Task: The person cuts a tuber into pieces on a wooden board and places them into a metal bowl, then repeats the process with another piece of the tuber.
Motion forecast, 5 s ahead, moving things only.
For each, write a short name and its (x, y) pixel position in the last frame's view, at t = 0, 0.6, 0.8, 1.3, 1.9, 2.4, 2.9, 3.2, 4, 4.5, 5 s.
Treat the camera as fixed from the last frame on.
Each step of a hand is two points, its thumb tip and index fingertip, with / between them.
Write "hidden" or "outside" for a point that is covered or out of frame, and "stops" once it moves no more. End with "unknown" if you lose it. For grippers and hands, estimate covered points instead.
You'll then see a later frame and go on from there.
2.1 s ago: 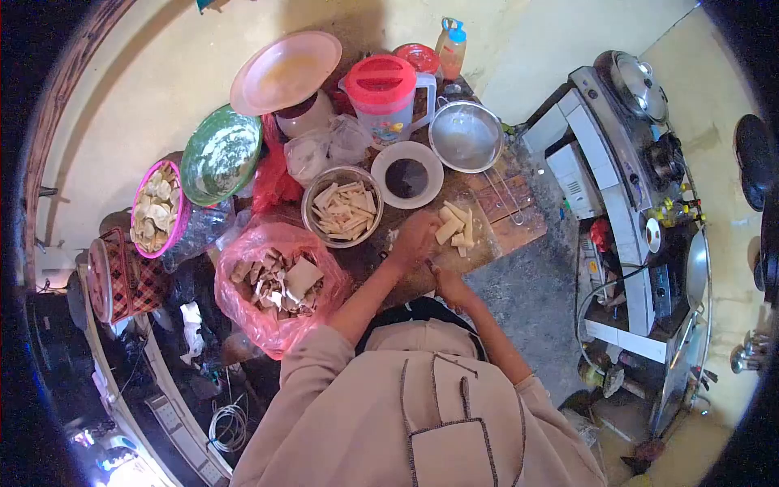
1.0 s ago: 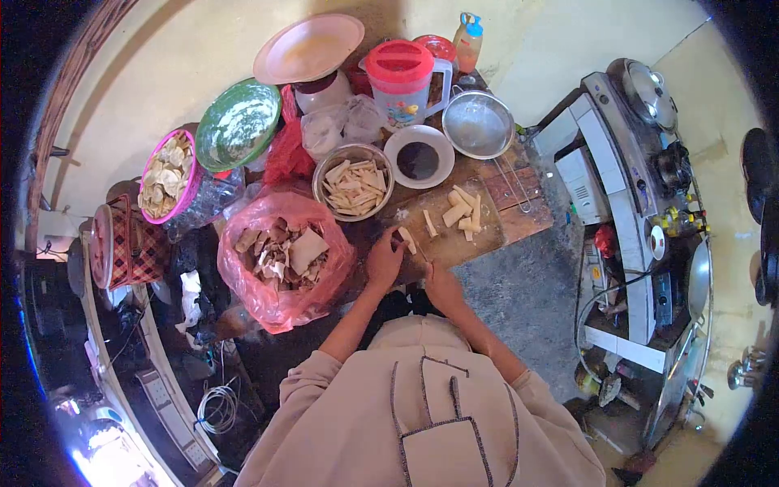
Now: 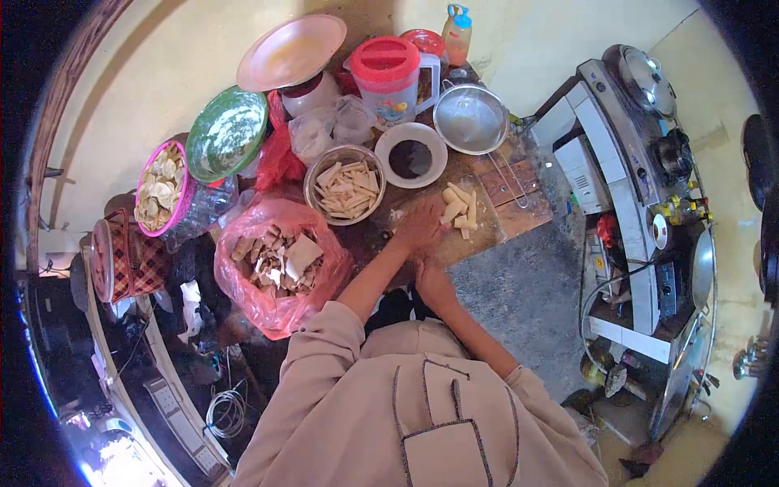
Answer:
kitchen knife: (421, 261) (411, 243) (412, 242) (424, 259) (416, 263) (423, 249) (458, 260) (474, 259) (408, 251) stops
left hand: (445, 226)/(440, 210) (402, 242)/(396, 232) (399, 244)/(391, 228) (433, 225)/(428, 209) (443, 230)/(436, 216) (388, 238)/(389, 229) (410, 229)/(414, 224) (398, 220)/(396, 211) (395, 271)/(394, 244) stops
right hand: (420, 263)/(426, 262) (426, 258)/(426, 264) (424, 258)/(423, 262) (421, 262)/(427, 265) (419, 263)/(428, 265) (431, 261)/(440, 260) (469, 282)/(480, 286) (479, 274)/(486, 280) (419, 261)/(422, 263) stops

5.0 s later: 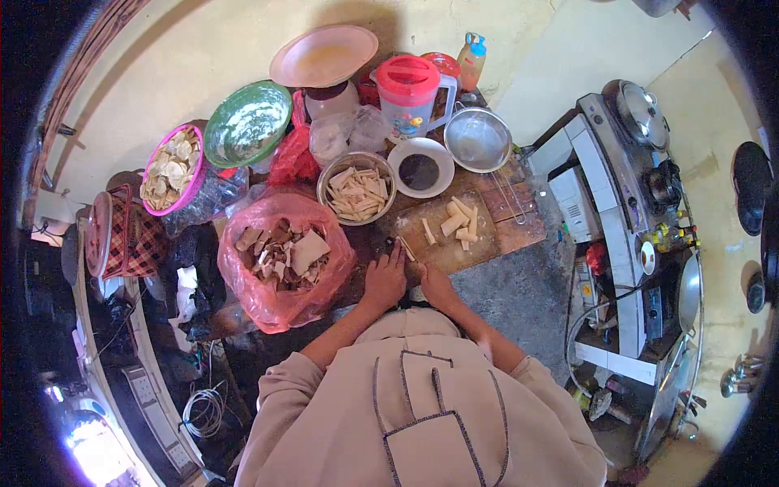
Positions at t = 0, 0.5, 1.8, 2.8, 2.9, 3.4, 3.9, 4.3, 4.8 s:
kitchen knife: (411, 256) (419, 260) hidden (415, 255) (415, 248) (439, 245) (446, 245) stops
left hand: (400, 278)/(401, 250) (415, 250)/(413, 232) (436, 232)/(430, 212) (409, 219)/(412, 212) (399, 227)/(402, 219) (402, 255)/(409, 240) (413, 254)/(412, 245) stops
right hand: (422, 266)/(422, 271) (420, 267)/(422, 270) (419, 260)/(422, 267) (422, 261)/(421, 262) (428, 258)/(428, 269) (450, 260)/(452, 281) (454, 264)/(456, 278) (457, 261)/(457, 277) (458, 257)/(459, 273)

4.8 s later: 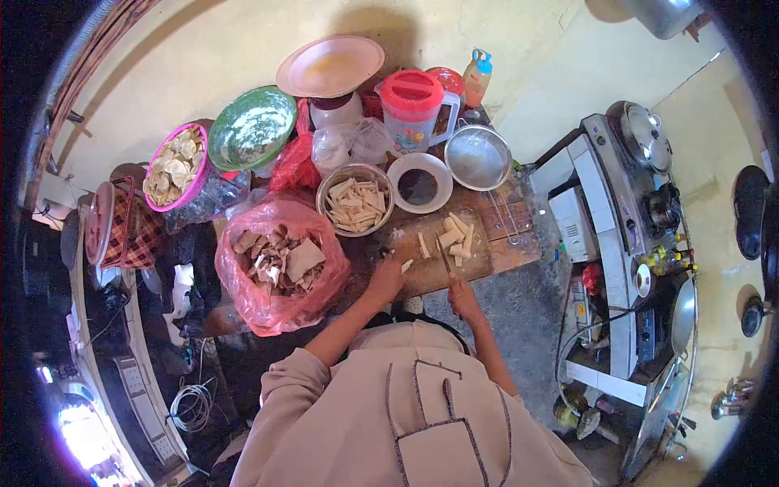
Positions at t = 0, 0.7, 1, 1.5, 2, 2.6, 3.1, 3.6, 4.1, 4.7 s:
left hand: (405, 273)/(404, 257) (418, 232)/(412, 225) (420, 248)/(409, 247) (421, 261)/(414, 256) (413, 259)/(410, 247) (406, 252)/(402, 235) (410, 272)/(413, 245) (413, 274)/(422, 247) (413, 270)/(422, 246) (414, 267)/(420, 246)
right hand: (451, 274)/(451, 289) (454, 261)/(451, 271) (453, 271)/(454, 278) (438, 270)/(439, 277) (444, 274)/(445, 282) (445, 280)/(447, 288) (445, 271)/(447, 284) (445, 271)/(449, 281) stops

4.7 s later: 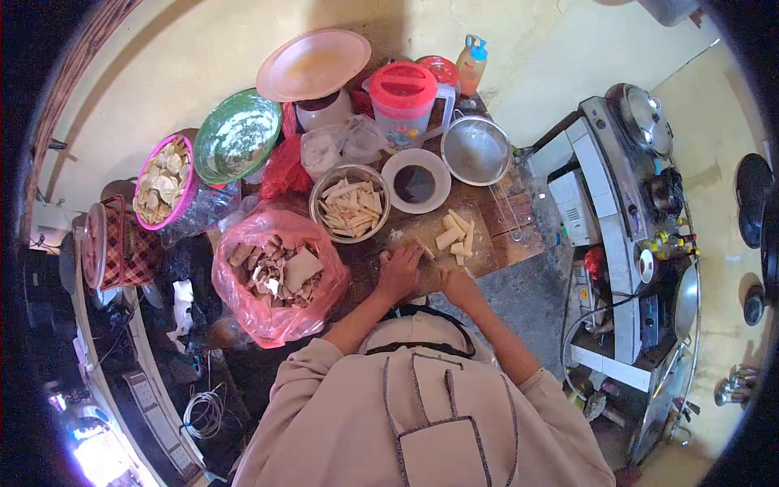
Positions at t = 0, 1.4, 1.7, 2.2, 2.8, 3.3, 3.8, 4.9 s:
kitchen knife: (433, 259) (436, 289) (434, 292) (426, 283) (450, 264) (450, 255) (444, 252) (462, 273)
slender peeled tuber piece: (425, 248) hidden hidden (419, 267) (418, 272) (414, 266) (410, 259) hidden
thick peeled tuber chunk: (448, 239) (448, 239) (448, 239) (448, 239) (448, 239) (448, 239) (448, 239) (424, 242)
left hand: (414, 270)/(420, 247) (450, 268)/(447, 249) (449, 267)/(448, 250) (413, 273)/(418, 252) (414, 277)/(419, 255) (415, 275)/(416, 264) (411, 266)/(409, 262) (428, 252)/(417, 228)
right hand: (439, 269)/(447, 279) (436, 291)/(444, 300) (435, 291)/(439, 301) (438, 288)/(444, 301) (462, 274)/(463, 283) (458, 267)/(459, 273) (456, 271)/(455, 287) (466, 278)/(467, 284)

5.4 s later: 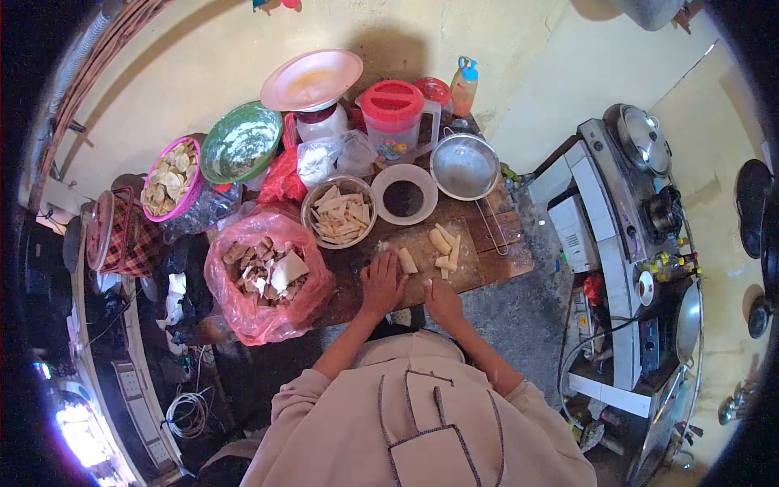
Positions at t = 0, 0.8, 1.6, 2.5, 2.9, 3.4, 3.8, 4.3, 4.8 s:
kitchen knife: (425, 275) (416, 268) (414, 268) (422, 292) (428, 298) (416, 285) (421, 273) (410, 278) (409, 276)
thick peeled tuber chunk: (407, 261) (408, 263) (406, 266) hidden hidden (408, 284) (401, 270) stops
left hand: (406, 277)/(394, 252) (404, 277)/(405, 253) (399, 266)/(405, 251) (429, 261)/(426, 236) (447, 275)/(444, 253) (408, 274)/(395, 257) (410, 286)/(393, 255) (399, 292)/(392, 263) (395, 281)/(395, 263)
right hand: (427, 284)/(435, 287) (421, 287)/(428, 294) (420, 284)/(428, 292) (429, 303)/(435, 305) (428, 301)/(436, 303) (429, 300)/(438, 304) (434, 292)/(438, 297) (422, 294)/(426, 301) (420, 291)/(426, 300)

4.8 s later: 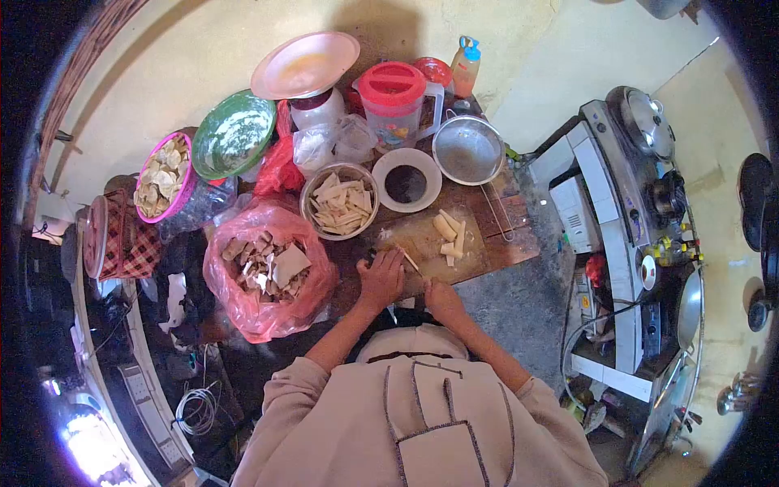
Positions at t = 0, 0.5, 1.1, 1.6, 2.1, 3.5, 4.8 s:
kitchen knife: (414, 265) (413, 265) (424, 275) (415, 281) (422, 267) (420, 283) (418, 290)
left hand: (400, 271)/(399, 252) (399, 268)/(400, 252) (438, 244)/(432, 226) (432, 250)/(427, 233) (404, 260)/(396, 249) (395, 260)/(393, 247) (444, 256)/(447, 239)

